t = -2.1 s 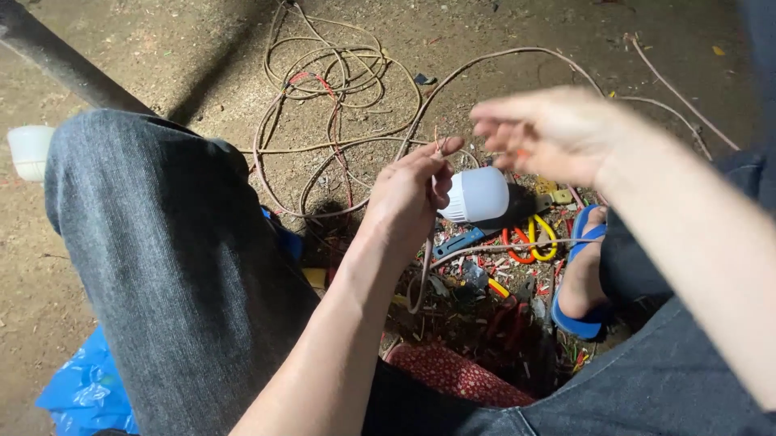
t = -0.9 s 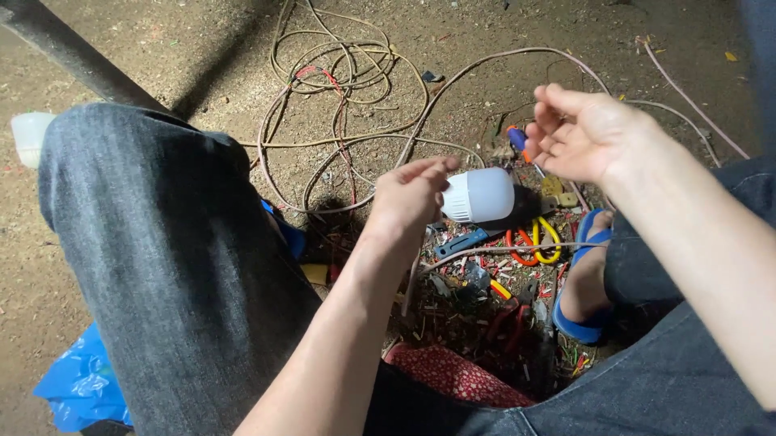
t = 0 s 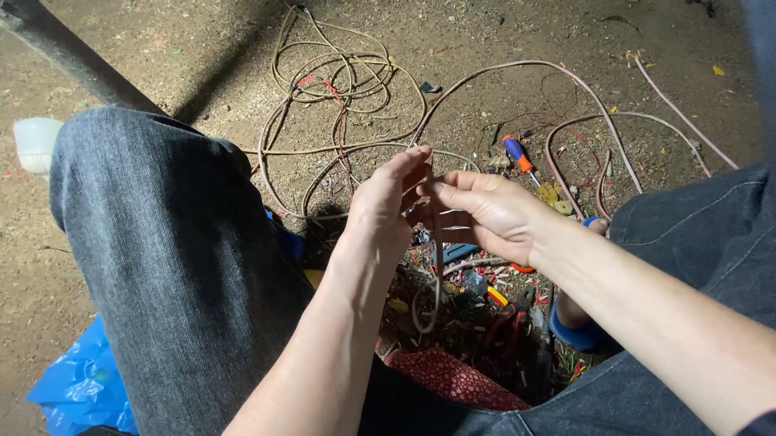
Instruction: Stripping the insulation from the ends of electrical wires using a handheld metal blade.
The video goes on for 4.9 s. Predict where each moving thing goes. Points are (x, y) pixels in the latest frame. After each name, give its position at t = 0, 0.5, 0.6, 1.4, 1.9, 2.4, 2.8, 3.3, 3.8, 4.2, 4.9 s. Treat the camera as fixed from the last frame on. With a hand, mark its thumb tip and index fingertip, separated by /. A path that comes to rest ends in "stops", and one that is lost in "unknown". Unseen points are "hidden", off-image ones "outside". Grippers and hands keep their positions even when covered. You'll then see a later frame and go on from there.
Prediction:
pink electrical cable: (438, 248) (446, 248) (447, 247) (456, 249) (466, 249) (490, 259) (503, 259) (462, 254) (435, 253) (422, 259) (457, 279)
left hand: (423, 150)/(423, 151) (407, 153)/(412, 150) (405, 155)/(410, 152) (406, 156)/(396, 145) (409, 154)/(396, 142) (401, 152)/(375, 146) (360, 156)/(346, 155) (430, 166)/(435, 173) (434, 177)/(434, 176) (443, 183)/(440, 182) (446, 181)/(441, 182)
right hand: (424, 187)/(428, 184) (428, 185)/(429, 191) (427, 184)/(429, 193) (435, 181)/(433, 190) (439, 169)/(437, 179) (432, 160)/(436, 169) (452, 159)/(453, 164) (439, 180)/(447, 183) (455, 156)/(456, 161) (455, 164)/(458, 166) (451, 167)/(459, 181)

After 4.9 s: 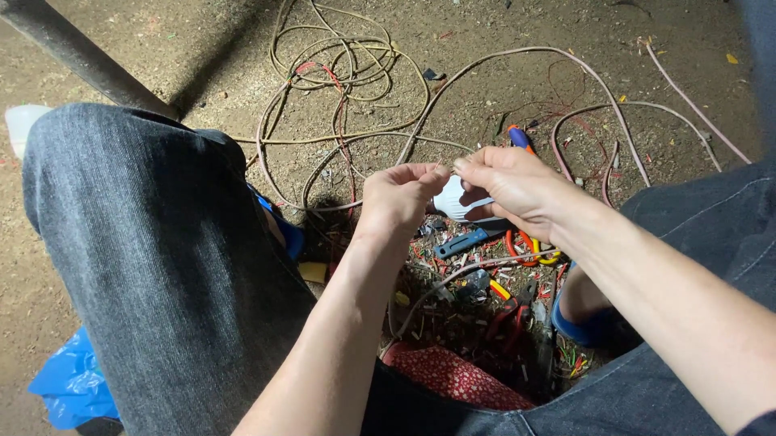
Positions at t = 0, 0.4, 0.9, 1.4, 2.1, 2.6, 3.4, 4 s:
pink electrical cable: (458, 272) (458, 273) (457, 272) (458, 273) (459, 273) (463, 256) (466, 247) (465, 237)
left hand: (448, 173)/(442, 173) (445, 171)/(442, 177) (448, 177)/(442, 174) (441, 174)/(435, 170) (444, 178)/(439, 171) (454, 185)/(455, 168) (452, 190)/(457, 176) (454, 189)/(456, 181)
right hand: (452, 158)/(461, 172) (455, 171)/(455, 163) (462, 173)/(468, 183) (454, 172)/(459, 179) (454, 183)/(454, 174) (459, 188)/(458, 199) (468, 192)/(472, 201) (470, 188)/(477, 195)

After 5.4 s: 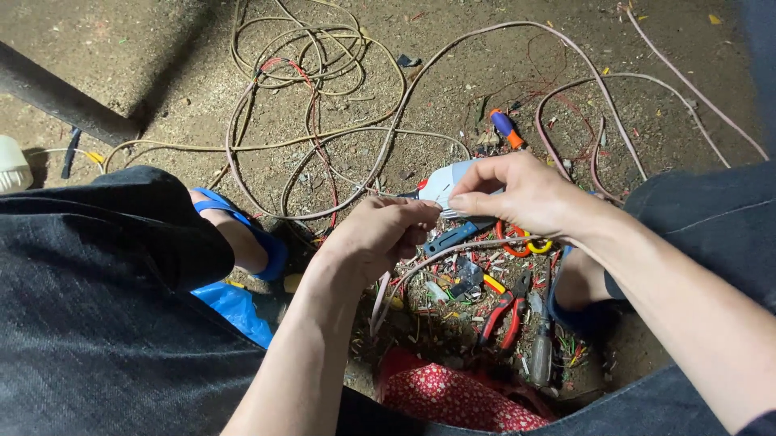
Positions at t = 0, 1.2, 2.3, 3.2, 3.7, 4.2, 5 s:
pink electrical cable: (449, 251) (443, 255) (398, 257) (404, 249) (404, 254) (416, 254) (436, 256)
left hand: (434, 212)/(433, 219) (418, 205)/(417, 211) (404, 166)/(389, 151) (411, 166)/(395, 155) (394, 153)/(391, 156) (383, 167)/(379, 163) (386, 162)/(390, 172)
right hand: (459, 208)/(457, 206) (461, 179)/(460, 194) (409, 154)/(412, 156) (407, 152)/(411, 158) (390, 178)/(393, 187) (392, 189)/(393, 198) (408, 184)/(406, 192)

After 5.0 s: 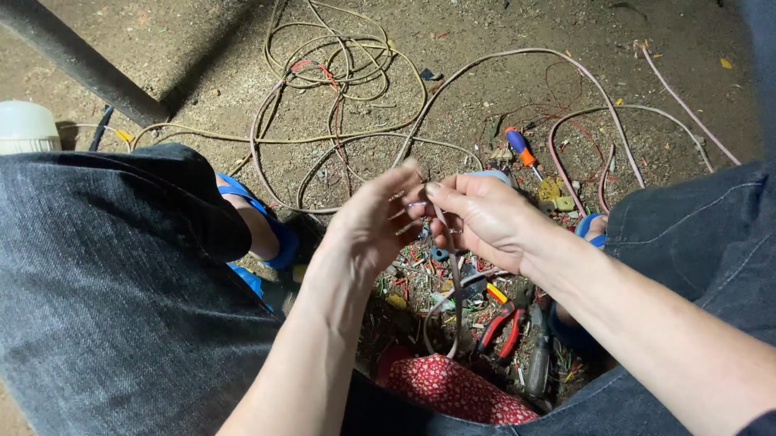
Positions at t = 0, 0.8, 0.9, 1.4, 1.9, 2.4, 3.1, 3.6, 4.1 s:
pink electrical cable: (452, 257) (418, 256) (417, 257) (414, 260) (405, 274) stops
left hand: (413, 162)/(415, 173) (426, 180)/(428, 181) (428, 181)/(429, 182) (435, 166)/(438, 170) (445, 170)/(437, 180) (426, 171)/(422, 186) (443, 171)/(440, 178) (434, 170)/(429, 180) (432, 173)/(440, 171)
right hand: (431, 185)/(428, 194) (437, 161)/(438, 166) (437, 162)/(440, 168) (442, 150)/(454, 161) (442, 156)/(456, 165) (443, 152)/(439, 160) (445, 149)/(459, 169) (435, 148)/(430, 152) (458, 137)/(464, 164)

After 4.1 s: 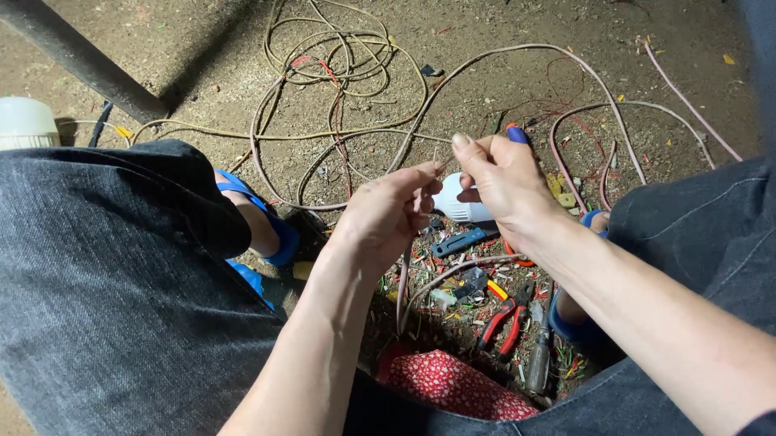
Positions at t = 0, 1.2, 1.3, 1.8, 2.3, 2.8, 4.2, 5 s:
pink electrical cable: (405, 269) (410, 256) (408, 259) (394, 253) (420, 255) (469, 272) (475, 272) (461, 266)
white and green plug: hidden hidden hidden hidden hidden hidden (353, 202) (303, 145)
left hand: (431, 169)/(439, 167) (437, 167)/(440, 154) (439, 167)/(439, 153) (413, 161)/(403, 145) (401, 148)/(400, 150) (398, 173)/(398, 172) (338, 251)/(343, 249) (310, 185)/(305, 189)
right hand: (457, 134)/(462, 161) (451, 126)/(465, 144) (452, 123)/(469, 144) (455, 136)/(451, 148) (409, 205)/(400, 213) (419, 192)/(412, 203) (438, 192)/(438, 196) (422, 170)/(414, 176)

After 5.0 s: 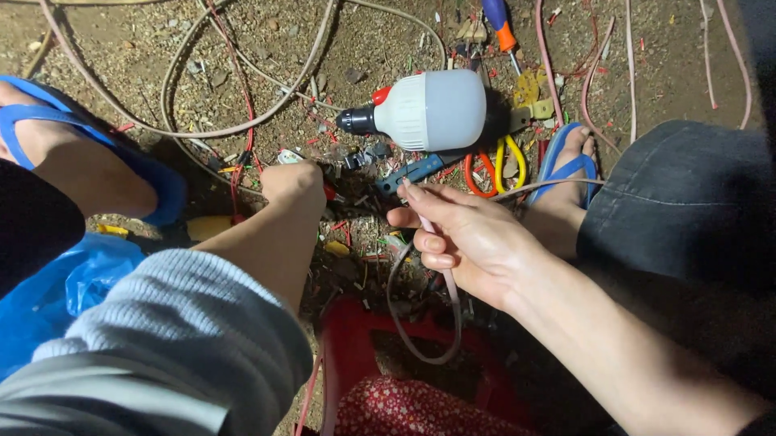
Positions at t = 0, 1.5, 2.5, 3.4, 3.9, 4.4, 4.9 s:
pink electrical cable: (450, 285) (473, 264) (488, 281) (492, 281) (490, 282) (485, 282) (478, 280)
white and green plug: (290, 159) (383, 144) (393, 145) (402, 147) (410, 150) stops
left hand: (300, 194)/(295, 198) (352, 103)/(387, 104) (365, 103)/(399, 104) (372, 101)/(406, 104) (381, 103)/(417, 112) (383, 110)/(422, 115) (382, 107)/(423, 106)
right hand: (411, 187)/(403, 192) (463, 136)/(437, 137) (422, 174)/(406, 185) (431, 174)/(412, 181) stops

